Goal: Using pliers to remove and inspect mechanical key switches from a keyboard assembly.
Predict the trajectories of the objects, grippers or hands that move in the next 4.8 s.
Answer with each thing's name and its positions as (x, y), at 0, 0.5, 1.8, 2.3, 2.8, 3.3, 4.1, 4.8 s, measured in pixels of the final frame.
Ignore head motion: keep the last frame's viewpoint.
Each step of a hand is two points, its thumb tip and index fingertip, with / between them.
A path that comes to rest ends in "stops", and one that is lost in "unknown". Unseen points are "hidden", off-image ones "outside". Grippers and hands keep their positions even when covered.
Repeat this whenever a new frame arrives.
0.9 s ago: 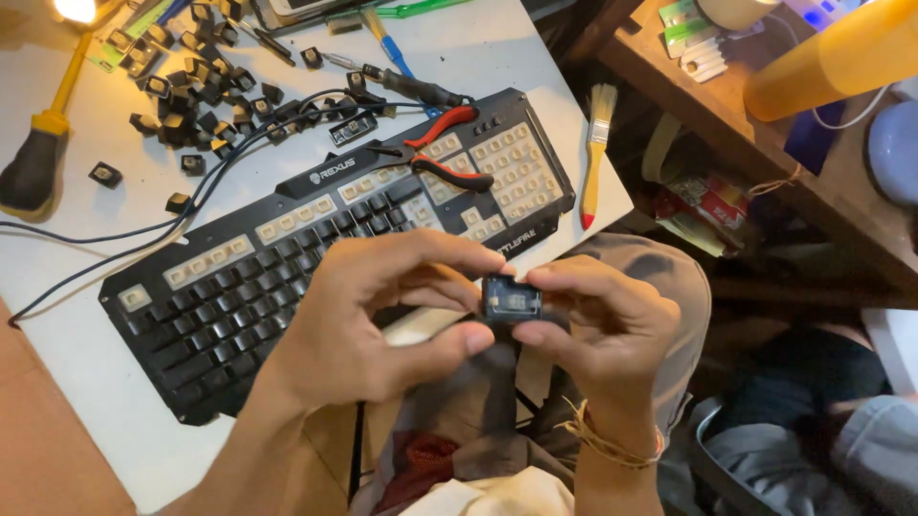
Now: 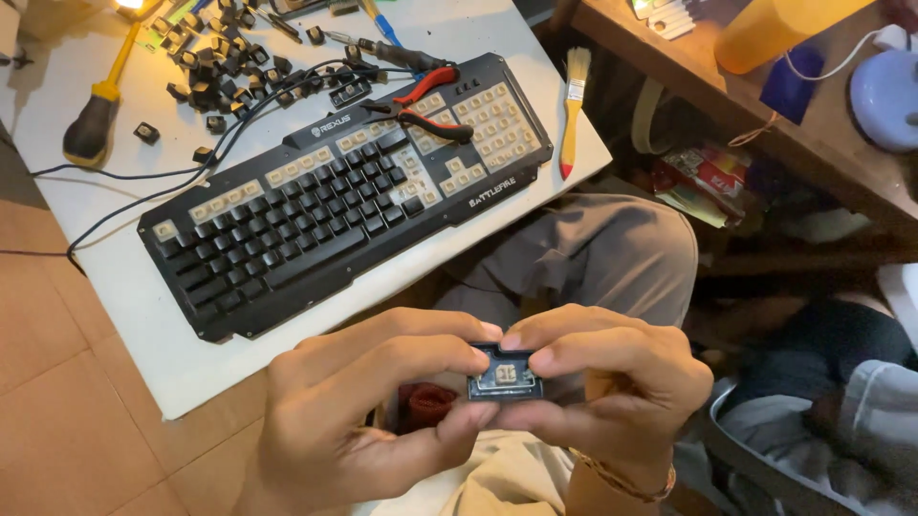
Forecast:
large black keycap with metal stabilizer wire: (505, 374) (513, 400) (534, 384) (521, 378) (522, 384) (501, 364) (482, 336) (466, 302)
left hand: (489, 393)/(480, 370) (482, 411)/(534, 414) (524, 429)/(507, 371) (517, 402)/(492, 376) (515, 406)/(496, 383) (491, 389)/(476, 334) (467, 340)/(492, 301) (461, 323)/(480, 278)
right hand: (493, 422)/(540, 359) (508, 409)/(545, 388) (534, 405)/(571, 366) (517, 402)/(561, 369) (527, 403)/(558, 373) (526, 395)/(534, 359) (501, 334)/(504, 326) (489, 305)/(488, 300)

